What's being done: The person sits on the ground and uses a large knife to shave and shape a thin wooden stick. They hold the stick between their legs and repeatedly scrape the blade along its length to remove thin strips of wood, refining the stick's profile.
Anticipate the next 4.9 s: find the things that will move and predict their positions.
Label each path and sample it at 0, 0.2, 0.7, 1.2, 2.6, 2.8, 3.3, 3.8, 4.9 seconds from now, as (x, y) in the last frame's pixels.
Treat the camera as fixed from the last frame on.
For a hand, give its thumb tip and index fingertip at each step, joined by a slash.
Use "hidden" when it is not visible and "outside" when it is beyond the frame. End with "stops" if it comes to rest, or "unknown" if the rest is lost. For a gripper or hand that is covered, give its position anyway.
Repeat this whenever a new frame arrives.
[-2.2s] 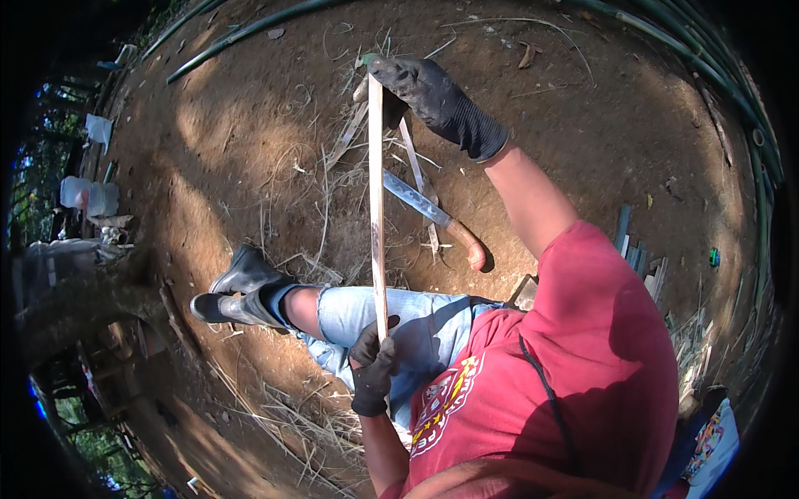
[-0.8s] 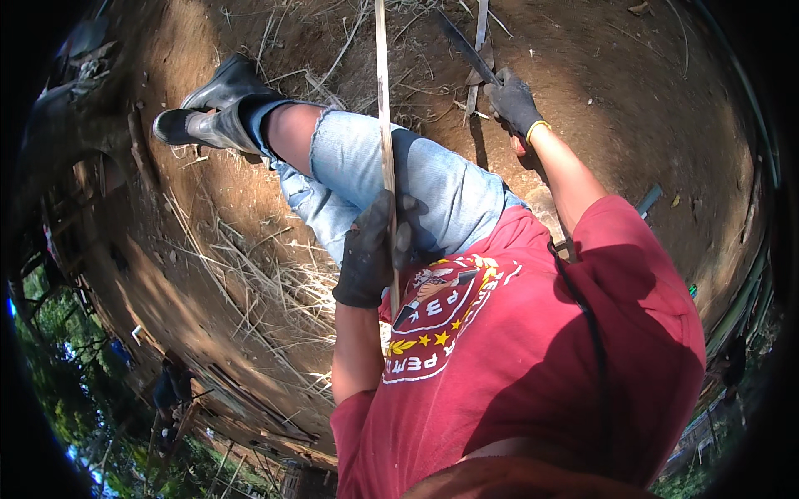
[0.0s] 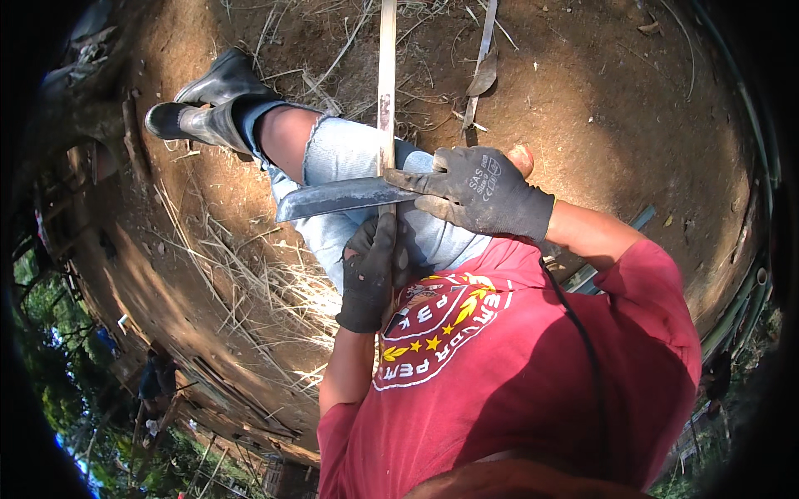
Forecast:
thin flat bamboo stick: (386, 131) (385, 140) (389, 178) (388, 136) (390, 171) (389, 173) (388, 179) (391, 195) (389, 191)
large knife with wooden handle: (393, 190) (397, 193) (404, 110) (400, 193) (400, 129) (397, 141) (406, 99) (418, 51) (482, 27)
left hand: (388, 217)/(402, 231) (392, 227)/(403, 242) (396, 239)/(407, 256) (395, 224)/(407, 243) (393, 228)/(406, 248) (392, 230)/(406, 250) (392, 248)/(404, 268) (394, 266)/(407, 285) (383, 269)/(401, 285)
right hand: (426, 207)/(399, 179) (427, 201)/(407, 171) (440, 129)/(417, 99) (425, 206)/(391, 177) (417, 152)/(431, 125) (414, 162)/(425, 133) (422, 108)/(435, 87) (429, 67)/(448, 68) (479, 33)/(479, 50)

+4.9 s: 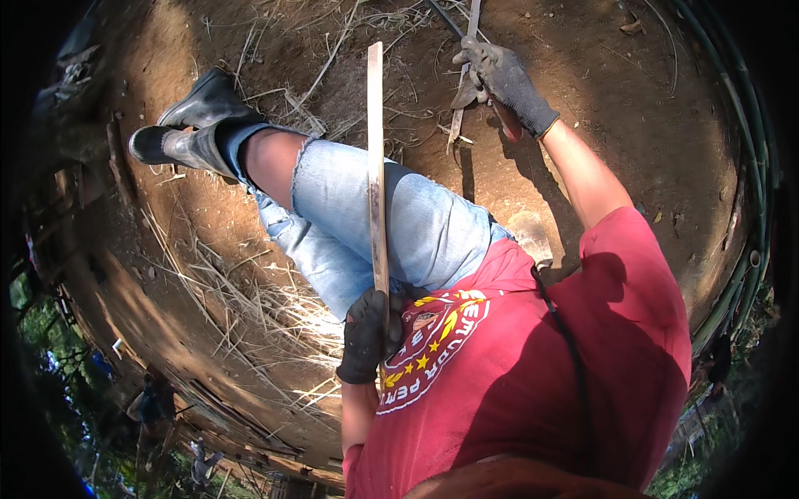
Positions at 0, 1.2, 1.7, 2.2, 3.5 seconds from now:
large knife with wooden handle: (462, 37) (362, 42) (381, 42) (361, 177) (396, 73)
right hand: (461, 45)/(460, 62) (364, 53)/(389, 65) (377, 67)/(392, 72) (389, 192)/(353, 164) (426, 96)/(422, 69)

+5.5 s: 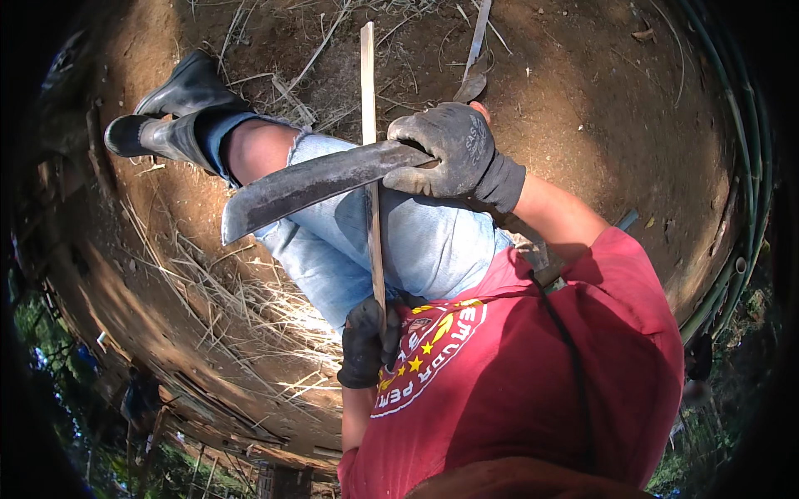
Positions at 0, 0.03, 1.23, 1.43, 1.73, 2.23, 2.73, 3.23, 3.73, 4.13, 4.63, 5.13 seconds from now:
large knife with wooden handle: (372, 161) (371, 161) (417, 30) (378, 106) (384, 74) outside (381, 82) outside (387, 101) (410, 58) (398, 57) (383, 61)
left hand: (368, 309)/(390, 322) (367, 309)/(390, 322) (379, 305)/(396, 317) (378, 302)/(395, 315) (372, 305)/(393, 317) (387, 308)/(393, 316) (385, 302)/(393, 315) (383, 301)/(394, 314) (382, 301)/(393, 315) (381, 297)/(390, 318) (355, 303)/(377, 330) (352, 299)/(368, 338)
right hand: (392, 174)/(397, 131) (389, 176)/(393, 130) (428, 51)/(439, 41) (396, 125)/(402, 80) (394, 98)/(400, 58) (457, 8)/(474, 12) (399, 105)/(406, 65) (464, 4)/outside (408, 114)/(417, 80) (426, 66)/(432, 38) (424, 85)/(433, 64) (405, 97)/(412, 50)

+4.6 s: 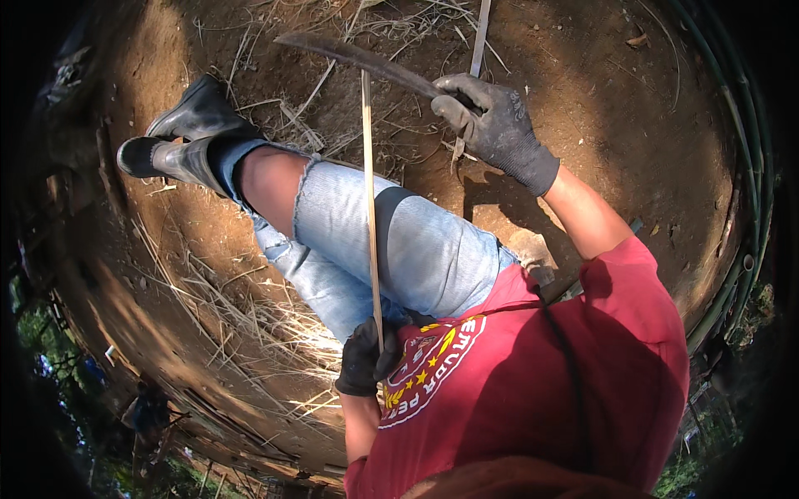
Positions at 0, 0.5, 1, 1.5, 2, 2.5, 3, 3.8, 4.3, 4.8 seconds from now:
thin flat bamboo stick: (372, 232) (370, 231) (379, 227) (376, 228) (380, 225) (386, 226) (384, 227) (381, 219) (379, 217) (370, 218)
large knife with wooden handle: (409, 81) (395, 85) (488, 15) (369, 74) (415, 42) (398, 44) (383, 63) (389, 35) (374, 143) (364, 31)
left hand: (364, 321)/(386, 348) (362, 317)/(377, 355) (371, 322)/(395, 341) (369, 317)/(394, 340) (390, 322)/(397, 337) (392, 318)/(396, 335) (380, 319)/(397, 333) (380, 313)/(397, 329) (380, 311)/(400, 327) (363, 302)/(391, 333)
right hand: (435, 110)/(443, 87) (416, 120)/(423, 74) (470, 26)/(481, 24) (388, 92)/(393, 59) (430, 49)/(428, 50) (404, 44)/(416, 63) (389, 84)/(412, 101) (388, 43)/(407, 61) (378, 162)/(398, 146) (372, 40)/(388, 55)

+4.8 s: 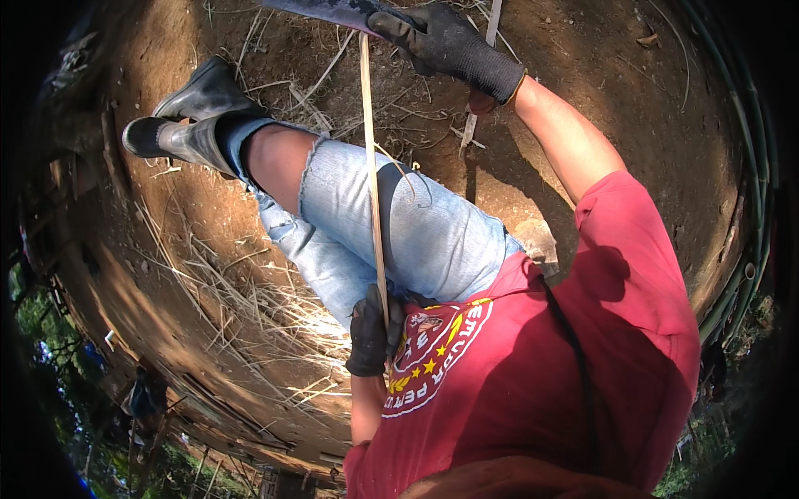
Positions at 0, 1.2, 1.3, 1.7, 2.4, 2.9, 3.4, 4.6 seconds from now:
thin flat bamboo stick: (375, 202) (377, 204) (377, 205) (374, 191) (373, 122) (383, 153) (377, 138) (388, 139)
large knife with wooden handle: (372, 17) (364, 73) (368, 78) (366, 113) (372, 154) (393, 12) (388, 185) (390, 156)
left hand: (366, 286)/(393, 318) (377, 290)/(401, 312) (377, 290)/(400, 312) (393, 287)/(393, 286) (370, 237)/(403, 268) (375, 238)/(409, 268) (374, 235)/(406, 267) (382, 237)/(410, 266)
right hand: (379, 26)/(395, 42) (372, 80)/(388, 74) (375, 90)/(388, 81) (380, 129)/(388, 114) (388, 147)/(403, 128) outside/(410, 32) (406, 179)/(420, 163) (407, 156)/(415, 139)

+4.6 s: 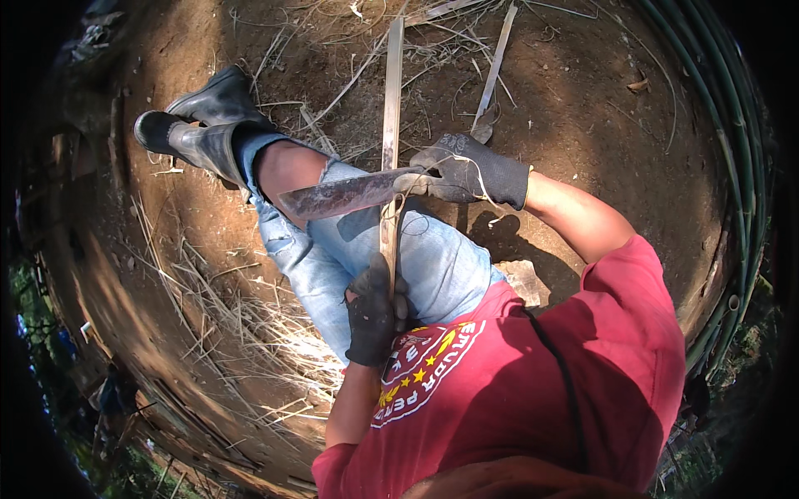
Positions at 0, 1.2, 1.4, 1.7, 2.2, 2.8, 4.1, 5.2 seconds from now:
thin flat bamboo stick: (390, 168) (390, 158) (391, 167) (393, 165) (388, 157) (385, 175) (380, 162) (235, 112)
large knife with wooden handle: (390, 185) (387, 183) (416, 41) (393, 48) (376, 179) (391, 114) (376, 29) (507, 74)
left hand: (377, 258)/(400, 288) (381, 258)/(402, 288) (382, 258)/(403, 288) (382, 255)/(402, 287) (378, 259)/(401, 287) (378, 262)/(402, 287) (372, 267)/(395, 289) (253, 234)/(284, 227)
right hand: (406, 185)/(413, 171) (398, 176)/(412, 165) (414, 51)/(424, 81) (392, 49)/(424, 70) (389, 174)/(403, 163) (400, 129)/(407, 123) (375, 54)/(387, 39) (517, 72)/(487, 101)

